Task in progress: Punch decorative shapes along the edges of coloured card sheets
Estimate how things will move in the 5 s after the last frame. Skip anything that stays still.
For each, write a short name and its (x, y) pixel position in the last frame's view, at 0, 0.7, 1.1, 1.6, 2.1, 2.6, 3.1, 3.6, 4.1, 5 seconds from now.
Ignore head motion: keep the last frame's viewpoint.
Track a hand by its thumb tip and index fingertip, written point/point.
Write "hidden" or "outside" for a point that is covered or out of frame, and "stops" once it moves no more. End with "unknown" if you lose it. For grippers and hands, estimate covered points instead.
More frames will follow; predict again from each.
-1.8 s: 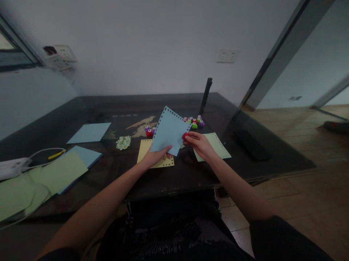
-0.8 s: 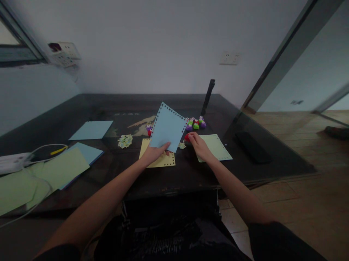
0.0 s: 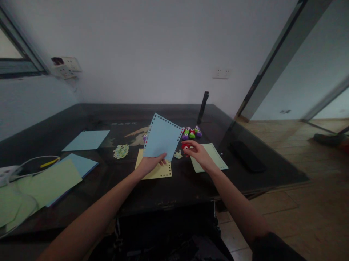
blue card sheet with punched edges: (163, 138) (165, 132) (168, 134) (169, 135) (171, 137) (174, 139) (199, 138) (212, 156) (210, 157) (207, 158)
red craft punch: (186, 146) (203, 135) (206, 135) (200, 128) hidden hidden hidden (201, 132) stops
left hand: (166, 154)/(164, 163) (162, 149)/(160, 155) (162, 149)/(160, 154) (163, 151)/(161, 155) (165, 152)/(162, 157) (165, 152)/(163, 155) (182, 142)/(177, 130) (195, 158)/(197, 156) (193, 158)/(195, 155) (182, 153)/(185, 151)
right hand: (184, 150)/(182, 143) (201, 136)/(200, 134) (204, 135)/(204, 135) (198, 127)/(199, 129) (195, 127)/(194, 126) (184, 136)/(184, 134) (208, 139)/(209, 136) (220, 156)/(218, 150) (218, 156)/(216, 152) (217, 151)/(215, 149)

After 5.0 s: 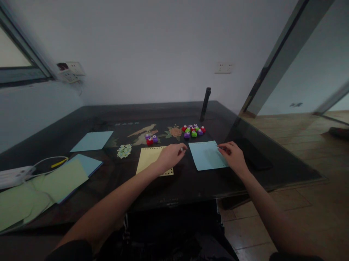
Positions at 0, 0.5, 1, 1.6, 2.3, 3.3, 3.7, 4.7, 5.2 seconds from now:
yellow card sheet with punched edges: (152, 159) (152, 159) (152, 159) (155, 161) (156, 155) (163, 138) (176, 130) (187, 121) (187, 124)
purple craft punch: (147, 137) (147, 137) (147, 137) (147, 137) (147, 137) (147, 137) (147, 137) (159, 134) (174, 147)
left hand: (183, 151)/(186, 150) (146, 148)/(148, 148) (150, 156)/(149, 148) (150, 157)/(147, 149) (149, 144)/(148, 138) (150, 142)/(151, 145) (143, 138)/(144, 135) (160, 133)/(161, 130) (173, 145)/(175, 141)
right hand: (219, 149)/(217, 147) (175, 144)/(174, 142) (167, 152)/(168, 147) (168, 151)/(167, 147) (170, 141)/(172, 139) (173, 145)/(175, 145) (183, 140)/(182, 138) (187, 138)/(189, 135) (185, 138)/(186, 137)

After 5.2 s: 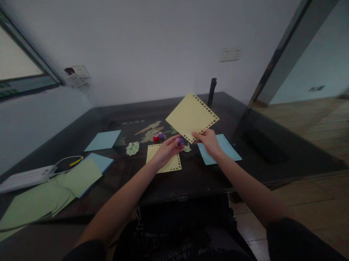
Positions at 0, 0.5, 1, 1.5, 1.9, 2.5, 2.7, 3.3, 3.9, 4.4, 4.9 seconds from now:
yellow card sheet with punched edges: (192, 117) (189, 119) (184, 122) (185, 122) (185, 122) (185, 122) (185, 122) (186, 122) (186, 122) (194, 125) (195, 125)
left hand: (179, 141)/(181, 136) (180, 142)/(180, 139) (180, 142)/(179, 143) (181, 141)/(179, 142) (180, 141)/(180, 143) (181, 141)/(181, 143) (181, 141)/(181, 142) (181, 141)/(181, 142) (181, 141)/(182, 142) (189, 142)/(189, 142) (189, 142)/(189, 143)
right hand: (191, 133)/(192, 132) (189, 135)/(190, 135) (187, 138)/(188, 138) (188, 139)/(187, 138) (188, 140)/(187, 138) (187, 140)/(187, 138) (187, 140)/(187, 137) (187, 140)/(187, 138) (188, 140)/(187, 136) (195, 142)/(196, 141) (195, 143)/(197, 143)

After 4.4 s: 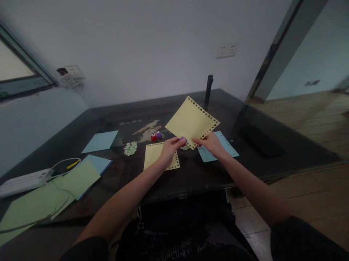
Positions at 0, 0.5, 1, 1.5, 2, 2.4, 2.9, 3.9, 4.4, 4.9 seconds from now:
yellow card sheet with punched edges: (191, 123) (192, 123) (192, 122) (195, 120) (197, 119) (197, 119) (198, 119) (227, 109) stops
purple craft punch: (183, 140) (183, 140) (184, 141) (184, 143) (182, 147) (181, 148) (181, 147) (184, 137) (184, 125) (186, 127)
left hand: (186, 140)/(187, 140) (187, 140)/(187, 141) (188, 143)/(187, 141) (188, 148)/(187, 140) (182, 153)/(188, 142) (178, 152)/(187, 140) (177, 152)/(187, 140) (184, 142)/(187, 135) (187, 126)/(187, 127) (189, 125)/(188, 126)
right hand: (192, 140)/(193, 139) (193, 141)/(194, 141) (194, 140)/(195, 141) (195, 137)/(197, 140) (197, 137)/(198, 140) (197, 137)/(198, 139) (197, 137)/(199, 139) (218, 126)/(218, 128) stops

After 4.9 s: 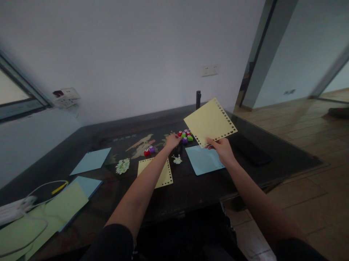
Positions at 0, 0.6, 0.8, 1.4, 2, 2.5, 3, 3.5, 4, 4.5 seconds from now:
yellow card sheet with punched edges: (210, 123) (197, 132) (193, 136) (197, 140) (206, 156) (205, 158) (205, 158) stops
left hand: (182, 138)/(181, 139) (171, 129)/(175, 131) (175, 137)/(175, 135) (187, 149)/(183, 146) (197, 166)/(195, 162) (197, 168)/(197, 165) (195, 165)/(194, 161) (195, 165)/(194, 156) (167, 162)/(171, 157) (148, 167)/(147, 159)
right hand: (206, 139)/(206, 141) (199, 147)/(200, 149) (197, 150)/(199, 151) (212, 142)/(215, 133) (219, 155)/(219, 153) (219, 156)/(219, 154) (222, 155)/(221, 154) (223, 156)/(221, 154) (211, 151)/(208, 150) (164, 159)/(164, 153)

